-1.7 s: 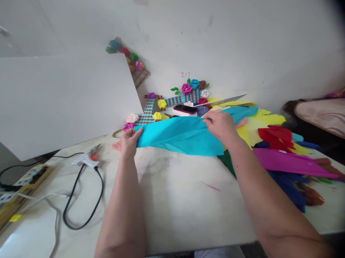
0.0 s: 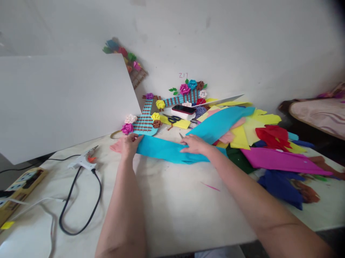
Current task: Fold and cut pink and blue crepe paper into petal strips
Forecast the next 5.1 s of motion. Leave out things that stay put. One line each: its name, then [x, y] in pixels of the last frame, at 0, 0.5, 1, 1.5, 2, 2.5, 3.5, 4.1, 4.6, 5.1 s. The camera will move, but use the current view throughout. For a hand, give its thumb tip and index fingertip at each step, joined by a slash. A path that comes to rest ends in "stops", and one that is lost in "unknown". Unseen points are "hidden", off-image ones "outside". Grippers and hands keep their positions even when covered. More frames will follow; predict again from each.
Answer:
long blue crepe paper strip: [177, 152] [170, 149] [174, 150] [174, 126] [182, 144] [181, 141] [181, 134] [179, 133] [180, 132] [184, 134]
wide blue crepe paper sheet: [221, 121] [221, 121] [221, 121] [221, 121] [221, 121] [221, 121] [221, 121] [224, 120] [228, 119] [251, 128]
left hand: [142, 136]/[139, 139] [130, 122]/[126, 124] [129, 124]/[126, 127] [132, 125]/[129, 128] [150, 149]/[148, 153] [170, 149]/[168, 142] [171, 149]/[171, 143] [170, 147]/[169, 141] [169, 147]/[169, 141] [172, 150]/[171, 142]
right hand: [181, 151]/[181, 144] [177, 154]/[173, 146] [182, 157]/[181, 153] [201, 124]/[196, 124] [199, 133]/[194, 132] [200, 131]/[197, 132] [200, 126]/[194, 120] [192, 139]/[193, 136] [202, 133]/[200, 131] [217, 131]/[224, 134]

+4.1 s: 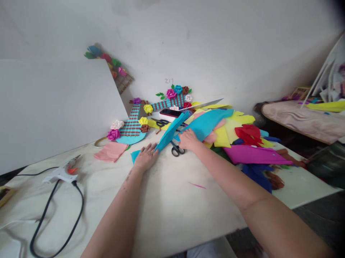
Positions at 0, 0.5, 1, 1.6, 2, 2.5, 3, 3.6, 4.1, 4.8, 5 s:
long blue crepe paper strip: [167, 136] [168, 136] [172, 137] [173, 144] [170, 145] [169, 145] [170, 144] [171, 144] [170, 144] [170, 147] [170, 147]
wide blue crepe paper sheet: [207, 123] [210, 121] [230, 128] [228, 136] stops
left hand: [158, 151]/[158, 145] [158, 151]/[158, 145] [161, 153]/[159, 146] [141, 143]/[143, 136] [120, 142]/[126, 140] [136, 158]/[129, 162] [135, 160]/[131, 162] [135, 155]/[131, 157] [138, 150]/[135, 152] [138, 146]/[137, 152] [138, 146]/[136, 153]
right hand: [179, 142]/[181, 138] [188, 135]/[187, 134] [201, 133]/[207, 135] [161, 149]/[161, 142] [161, 152]/[156, 144] [151, 162]/[148, 154] [152, 157]/[149, 149] [157, 152]/[154, 145] [154, 150]/[152, 139] [158, 148]/[161, 148] [158, 146]/[161, 146]

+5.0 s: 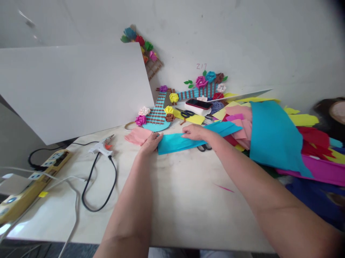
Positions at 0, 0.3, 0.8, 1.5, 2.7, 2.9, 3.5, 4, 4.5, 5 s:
left hand: [164, 134]/[161, 140] [164, 134]/[161, 140] [164, 135]/[161, 139] [162, 136]/[159, 139] [161, 137]/[158, 140] [162, 136]/[158, 140] [161, 135]/[159, 140] [159, 143]/[158, 138] [154, 138]/[153, 133] [184, 141]/[180, 135]
right hand: [183, 137]/[185, 137] [188, 143]/[193, 141] [192, 137]/[196, 139] [204, 137]/[209, 138] [217, 133]/[211, 130] [219, 132]/[215, 130] [171, 145]/[166, 138] [166, 157]/[162, 145] unknown

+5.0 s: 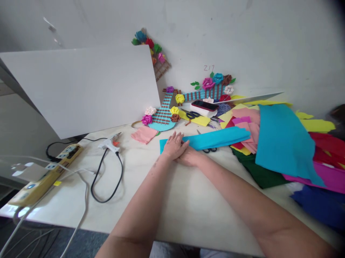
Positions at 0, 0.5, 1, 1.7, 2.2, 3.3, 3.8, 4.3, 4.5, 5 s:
left hand: [188, 142]/[184, 135] [159, 134]/[158, 135] [161, 140]/[159, 140] [160, 138]/[159, 140] [160, 140]/[160, 142] [160, 138]/[159, 135] [179, 136]/[178, 133] [161, 130]/[167, 126] [166, 132]/[168, 128] [184, 142]/[178, 134]

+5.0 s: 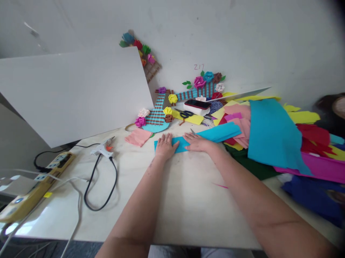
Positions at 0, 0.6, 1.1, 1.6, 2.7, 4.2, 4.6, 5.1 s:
left hand: [178, 142]/[172, 135] [176, 141]/[172, 134] [166, 143]/[169, 133] [178, 144]/[179, 138] [165, 141]/[162, 136] [161, 146]/[155, 140] [158, 144]/[150, 144] [162, 143]/[157, 144]
right hand: [186, 148]/[183, 136] [182, 144]/[179, 141] [183, 150]/[180, 140] [185, 149]/[180, 140] [173, 147]/[174, 138] stops

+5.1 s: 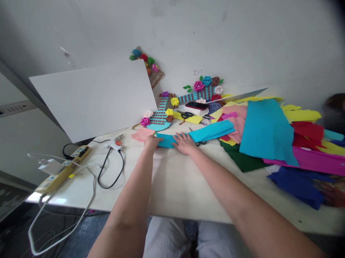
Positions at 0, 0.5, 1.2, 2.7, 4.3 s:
long blue crepe paper strip: [194, 136] [193, 136] [191, 136] [187, 135] [185, 130]
left hand: [162, 139]/[158, 140] [163, 139]/[159, 140] [161, 137]/[159, 137] [161, 135]/[158, 136] [163, 136]/[160, 133]

